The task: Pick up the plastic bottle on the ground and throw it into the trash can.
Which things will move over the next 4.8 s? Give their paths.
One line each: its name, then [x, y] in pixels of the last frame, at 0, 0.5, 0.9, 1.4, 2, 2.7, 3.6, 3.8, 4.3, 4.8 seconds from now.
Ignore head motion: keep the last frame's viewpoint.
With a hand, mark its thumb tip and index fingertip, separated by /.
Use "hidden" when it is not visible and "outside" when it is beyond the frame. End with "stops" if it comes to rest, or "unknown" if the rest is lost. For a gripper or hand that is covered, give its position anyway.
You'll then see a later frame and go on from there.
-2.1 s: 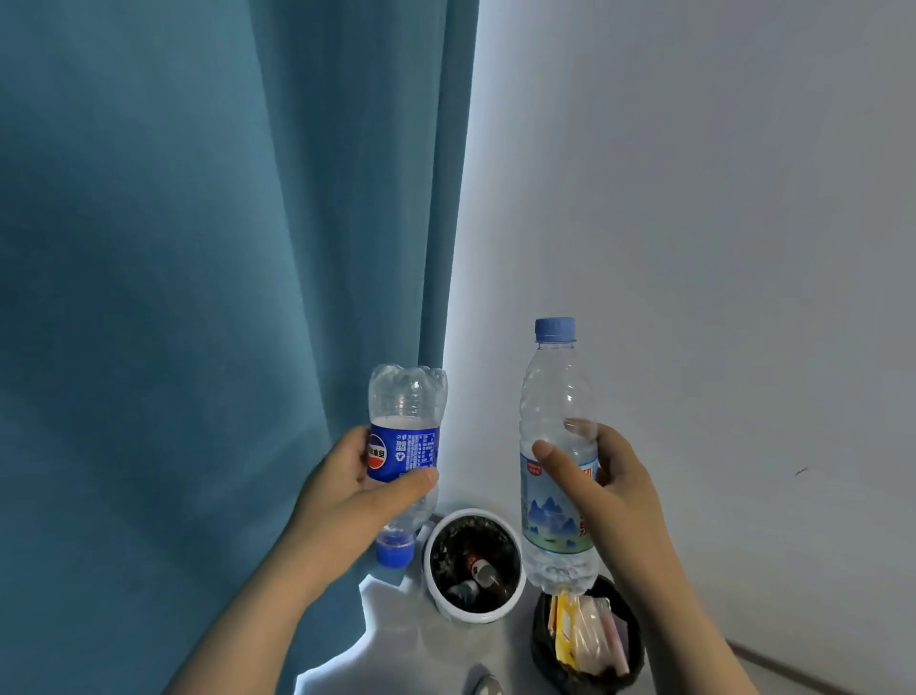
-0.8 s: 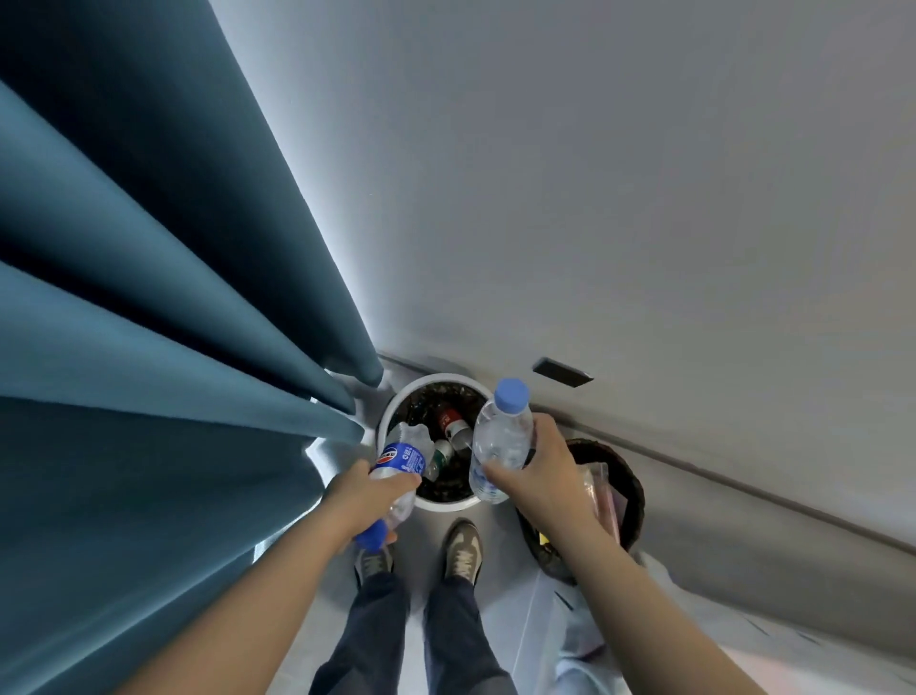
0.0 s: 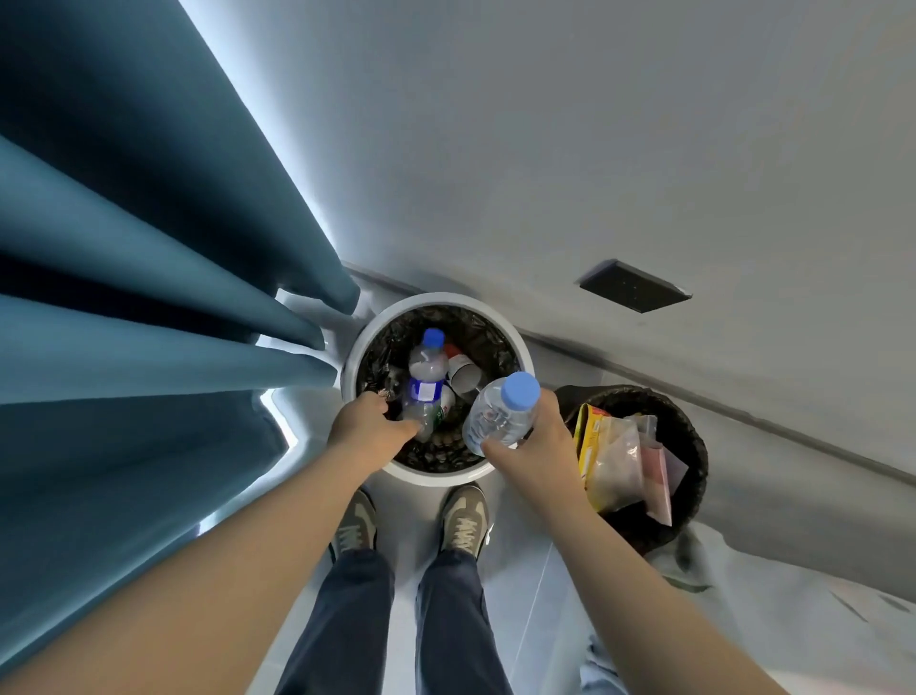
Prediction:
clear water bottle with light blue cap: [499, 416] [454, 386] [435, 388] [435, 388] [435, 388] hidden hidden hidden hidden hidden
left hand: [416, 414]/[383, 400] [380, 455]/[369, 447] [364, 467]/[357, 451] [356, 475]/[349, 455] [262, 658]/[248, 583] unknown
right hand: [485, 435]/[513, 395] [464, 423]/[468, 364] [474, 453]/[465, 409] [478, 459]/[466, 414] [515, 640]/[465, 534] unknown

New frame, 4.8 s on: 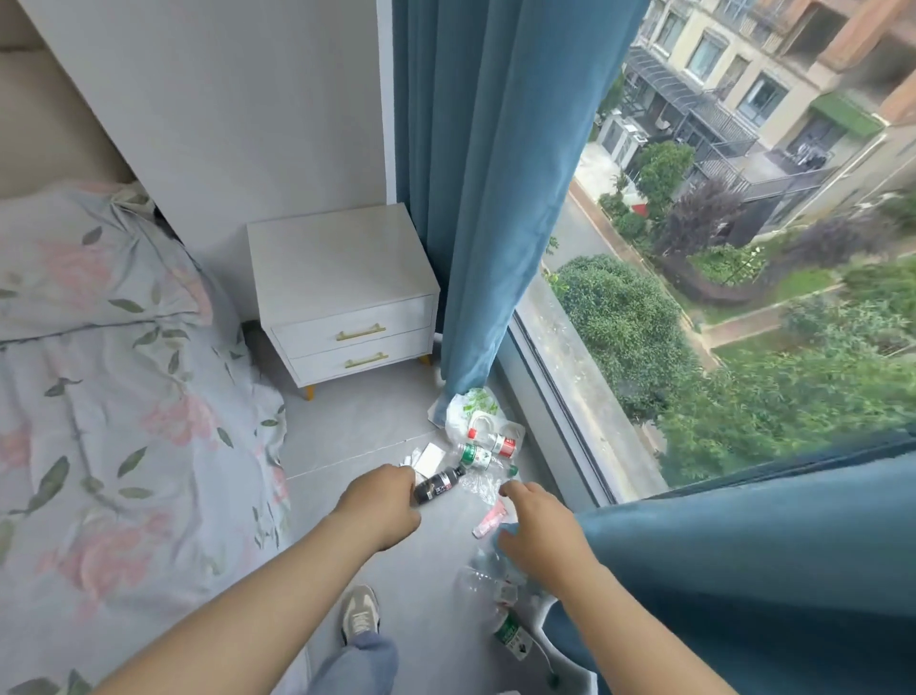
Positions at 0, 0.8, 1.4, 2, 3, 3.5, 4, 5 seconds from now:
black soda water bottle: [437, 486] [437, 486] [437, 486] [439, 484] [431, 478] [438, 423] [458, 337] hidden
clear bottle with green label: [484, 459] [484, 459] [484, 459] [478, 455] [485, 455] [492, 410] [523, 337] hidden
left hand: [410, 501]/[409, 483] [430, 447]/[428, 438] [437, 464]/[436, 454] [436, 490]/[431, 478] [434, 489]/[423, 473] [444, 433]/[433, 425] [470, 355]/[456, 336] unknown
right hand: [509, 523]/[502, 487] [474, 451]/[475, 436] [483, 461]/[484, 447] [483, 471]/[485, 453] [472, 469]/[485, 456] [476, 425]/[491, 414] [505, 346]/[524, 336] unknown

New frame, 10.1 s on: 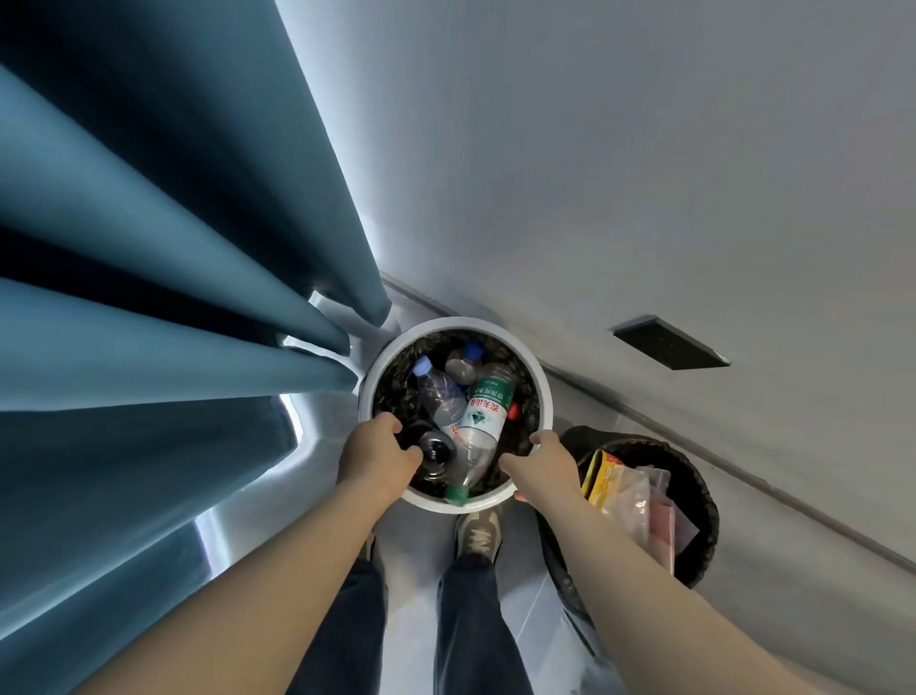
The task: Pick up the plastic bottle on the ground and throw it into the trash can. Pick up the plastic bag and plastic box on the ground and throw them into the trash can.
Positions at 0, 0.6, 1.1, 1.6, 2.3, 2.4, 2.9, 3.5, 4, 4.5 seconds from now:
left hand: [415, 442]/[397, 420] [392, 469]/[380, 445] [368, 588]/[364, 517] unknown
right hand: [500, 458]/[532, 433] [506, 479]/[519, 441] [603, 616]/[586, 524] unknown

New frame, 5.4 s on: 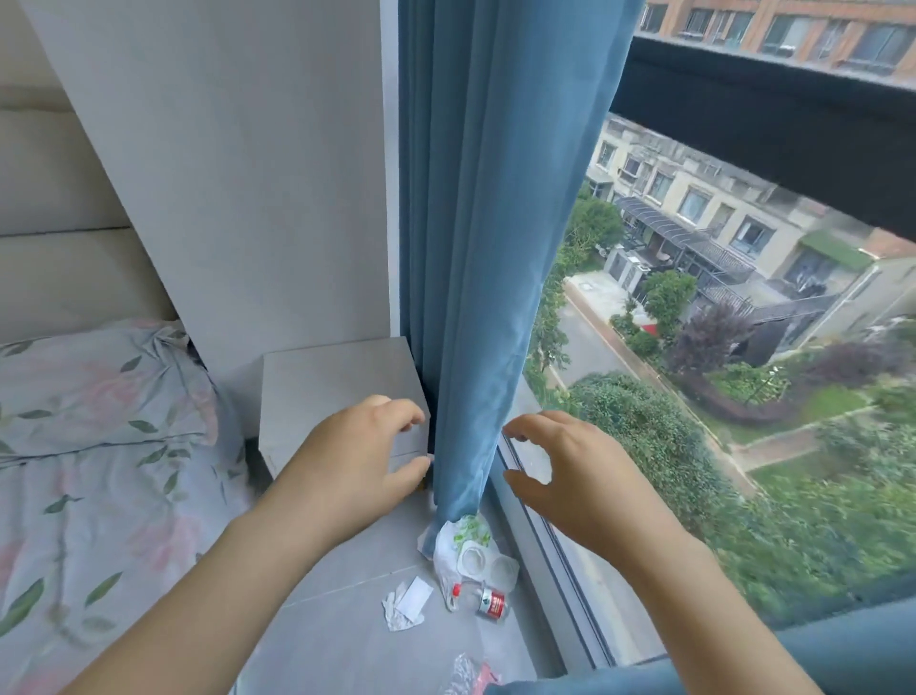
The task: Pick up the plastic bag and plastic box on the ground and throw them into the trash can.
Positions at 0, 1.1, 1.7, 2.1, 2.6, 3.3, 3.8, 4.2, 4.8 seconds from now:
white plastic bag with green print: [458, 549] [458, 549] [458, 549] [458, 549] [458, 549] [453, 565] [445, 578] [442, 582] [440, 588]
white two-compartment plastic box: [487, 566] [487, 566] [487, 566] [487, 566] [487, 566] [478, 586] [471, 613] stops
left hand: [433, 451]/[428, 417] [436, 523]/[436, 517] [431, 575]/[425, 565] [427, 573]/[419, 564] [441, 561]/[432, 540] [438, 575]/[441, 570] [453, 571]/[442, 542] [447, 573]/[432, 527] [441, 582]/[444, 554]
right hand: [505, 466]/[500, 424] [483, 540]/[484, 530] [479, 586]/[483, 575] [470, 601]/[473, 588] [472, 602]/[475, 591] [478, 580]/[487, 556] [463, 610]/[470, 581] [466, 609]/[473, 581] [467, 608]/[477, 561]

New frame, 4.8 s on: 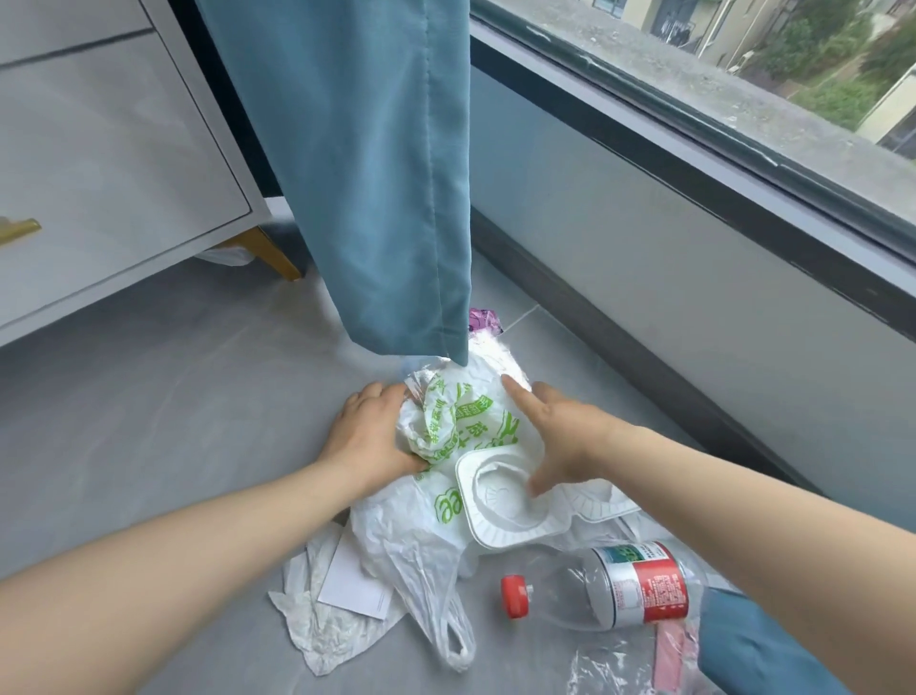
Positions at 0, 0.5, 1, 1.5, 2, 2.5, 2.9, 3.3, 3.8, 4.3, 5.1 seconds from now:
white plastic bag with green print: [434, 473] [426, 496] [417, 507] [420, 517] [426, 505] [432, 491] [400, 459] [320, 428] [275, 416] [279, 426] [292, 438]
white two-compartment plastic box: [535, 493] [533, 539] [542, 507] [536, 527] [540, 505] [547, 428] [555, 424] [530, 459] [433, 626] [418, 629] [432, 640]
left hand: [432, 460]/[412, 392] [441, 465]/[406, 424] [417, 498]/[385, 453] [444, 477]/[395, 396] [444, 460]/[424, 341] [415, 449]/[385, 415] [372, 435]/[343, 419] [265, 433]/[240, 417] [218, 422]/[180, 418] [224, 434]/[190, 429] [240, 446]/[205, 439]
right hand: [528, 488]/[504, 368] [531, 518]/[514, 475] [538, 473]/[472, 395] [526, 486]/[453, 447] [536, 472]/[466, 428] [538, 414]/[509, 343] [541, 398]/[556, 394] [506, 428]/[530, 420] [398, 605]/[387, 577] [384, 638]/[302, 568] [387, 621]/[356, 564]

